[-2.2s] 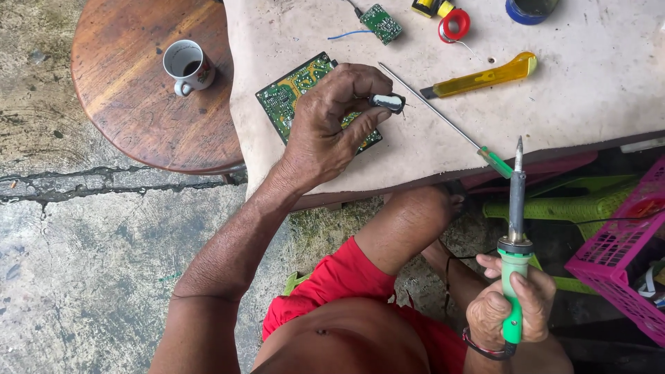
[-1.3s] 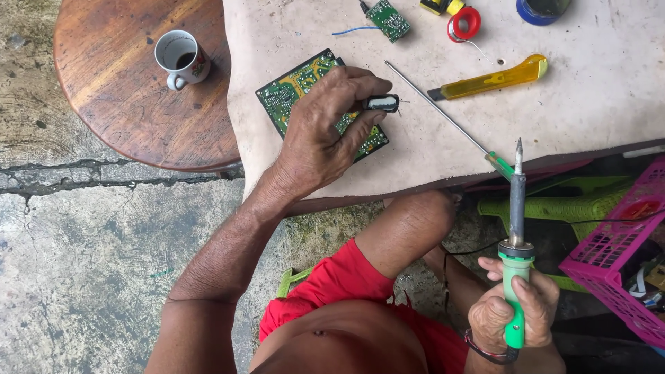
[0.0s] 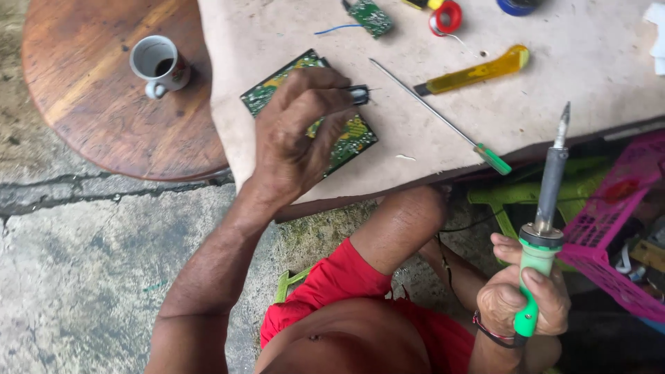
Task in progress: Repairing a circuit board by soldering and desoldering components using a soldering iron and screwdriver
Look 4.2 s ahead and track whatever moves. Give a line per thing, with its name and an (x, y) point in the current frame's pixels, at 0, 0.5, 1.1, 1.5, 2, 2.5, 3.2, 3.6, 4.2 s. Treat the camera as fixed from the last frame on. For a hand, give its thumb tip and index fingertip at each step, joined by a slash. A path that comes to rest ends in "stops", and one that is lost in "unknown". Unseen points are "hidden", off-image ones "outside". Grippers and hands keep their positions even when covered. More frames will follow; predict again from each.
green-handled soldering iron: (542, 233) (560, 245) (601, 207) hidden hidden hidden hidden hidden hidden
black cylindrical capacitor: (354, 96) (381, 94) (350, 125) (285, 163) (305, 154) (318, 136) (341, 153) (349, 163) (351, 175)
left hand: (350, 105)/(351, 105) (366, 95)/(365, 91) (339, 133)/(347, 107) (283, 169)/(279, 153) (307, 163)/(296, 144) (328, 146)/(320, 117) (348, 159)/(341, 140) (351, 169)/(346, 152) (346, 184)/(343, 164)
right hand: (516, 294)/(532, 273) (534, 301)/(549, 278) (565, 241)/(578, 227) unknown

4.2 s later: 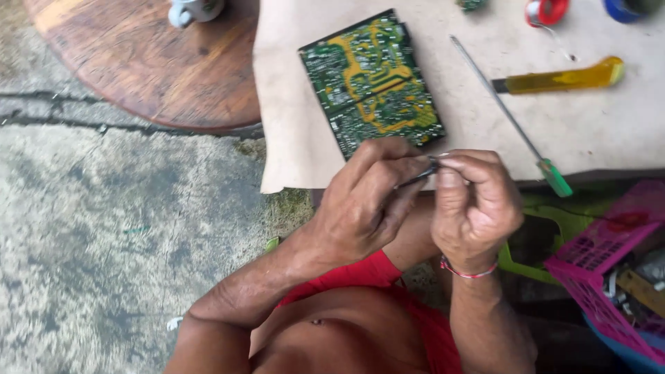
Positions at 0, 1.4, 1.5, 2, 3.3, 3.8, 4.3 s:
black cylindrical capacitor: (420, 172) (465, 179) (439, 179) (479, 161) (465, 87) hidden hidden
left hand: (418, 184)/(420, 161) (446, 187)/(443, 188) (436, 185)/(437, 184) (473, 172)/(473, 158) (466, 82)/(469, 90) unknown
right hand: (454, 169)/(448, 161) (517, 163)/(492, 174) (579, 165)/(541, 172) (552, 173)/(531, 160) (512, 213)/(505, 206) (443, 221)/(437, 215) (437, 221)/(439, 213)

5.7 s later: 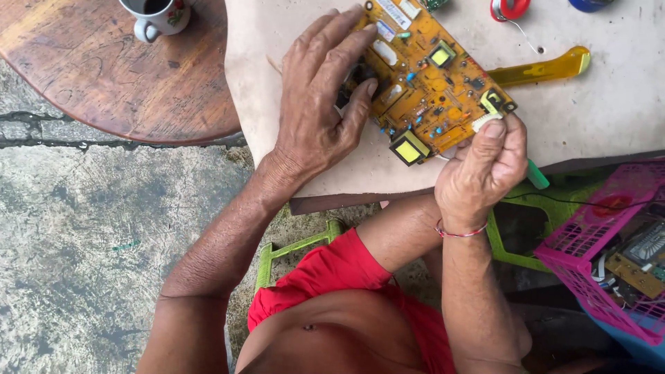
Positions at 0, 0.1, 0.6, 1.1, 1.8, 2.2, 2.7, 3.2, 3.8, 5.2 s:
large green and orange circuit board: (426, 78) (424, 80) (421, 81) (426, 87) (425, 88) (423, 87) (428, 84) (442, 83) (466, 90) (368, 126)
left hand: (369, 79)/(369, 28) (353, 73)/(354, 29) (318, 62)/(322, 31) (313, 57)/(323, 41) (332, 61)/(333, 35) (329, 62)/(329, 33) (333, 66)/(332, 35) (353, 91)/(348, 39) (394, 113)/(376, 50) (356, 117)/(365, 99)
right hand: (498, 126)/(486, 115) (499, 125)/(493, 105) (485, 122)/(488, 104) (493, 120)/(501, 102) (485, 122)/(494, 97) (496, 128)/(500, 102) (500, 125)/(506, 97) (520, 130)/(534, 112) (544, 141)/(567, 100) (330, 225)/(314, 213)

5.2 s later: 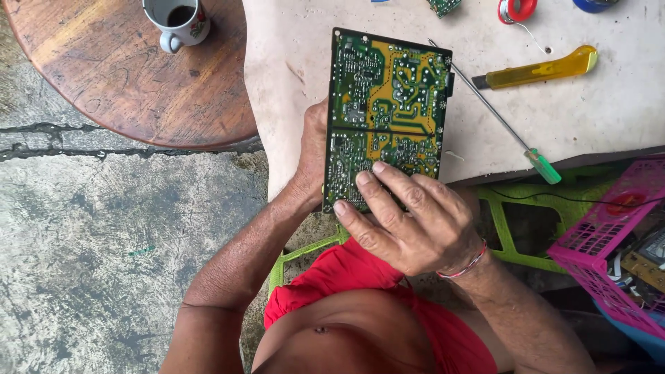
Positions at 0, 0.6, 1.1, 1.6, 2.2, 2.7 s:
large green and orange circuit board: (387, 123) (400, 114) (457, 106) (442, 98) (418, 112) (396, 140)
left hand: (373, 116)/(382, 99) (392, 126)/(394, 126) (415, 122)/(410, 108) (408, 119)/(405, 88) (408, 124)/(400, 116) (398, 146)/(395, 130)
right hand: (354, 215)/(338, 204) (399, 201)/(393, 193) (514, 161)/(525, 134) (500, 134)/(503, 105) (462, 178)/(461, 141) (402, 212)/(395, 212)

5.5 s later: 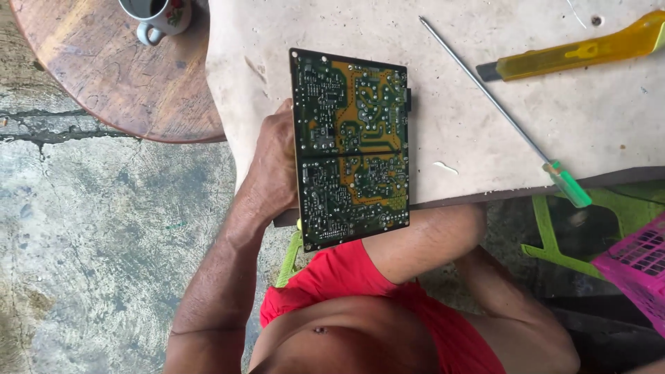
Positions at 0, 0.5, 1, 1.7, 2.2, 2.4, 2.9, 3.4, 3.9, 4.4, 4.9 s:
green-handled soldering iron: hidden (432, 256) (419, 252) (411, 252) (409, 251) (410, 252) (413, 256) (409, 255) (413, 254) (424, 251) (430, 240)
left hand: (346, 148)/(338, 146) (361, 165)/(356, 135) (353, 166)/(349, 142) (347, 163)/(352, 142) (351, 169)/(353, 143) (350, 168)/(354, 144) (350, 167)/(355, 149) (352, 164)/(356, 141) (352, 161)/(352, 138) (356, 162)/(351, 139) (355, 164)/(346, 141)

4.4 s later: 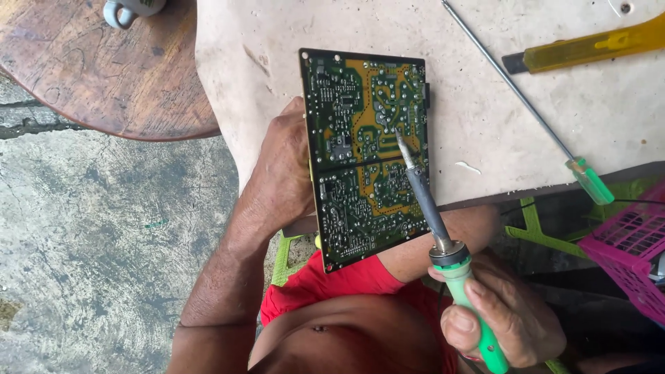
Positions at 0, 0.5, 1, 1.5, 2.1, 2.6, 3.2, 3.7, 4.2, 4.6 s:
green-handled soldering iron: (448, 252) (448, 239) (447, 241) (454, 239) (436, 257) (422, 259) (437, 264) (433, 262) (432, 262) (451, 264)
left hand: (375, 160)/(370, 136) (372, 162)/(363, 137) (365, 157)/(358, 134) (364, 154)/(361, 128) (356, 149)/(351, 153) (355, 155)/(351, 150) (360, 156)/(362, 137) (359, 158)/(360, 136) (355, 157)/(359, 134) (357, 153)/(364, 140)
right hand: (470, 311)/(477, 285) (476, 293)/(477, 264) (481, 298)/(484, 265) (483, 298)/(488, 267) (450, 319)/(452, 290) (425, 323)/(431, 294) (445, 326)/(449, 294) (445, 327)/(448, 296) (439, 319)/(434, 298) (463, 322)/(456, 299)

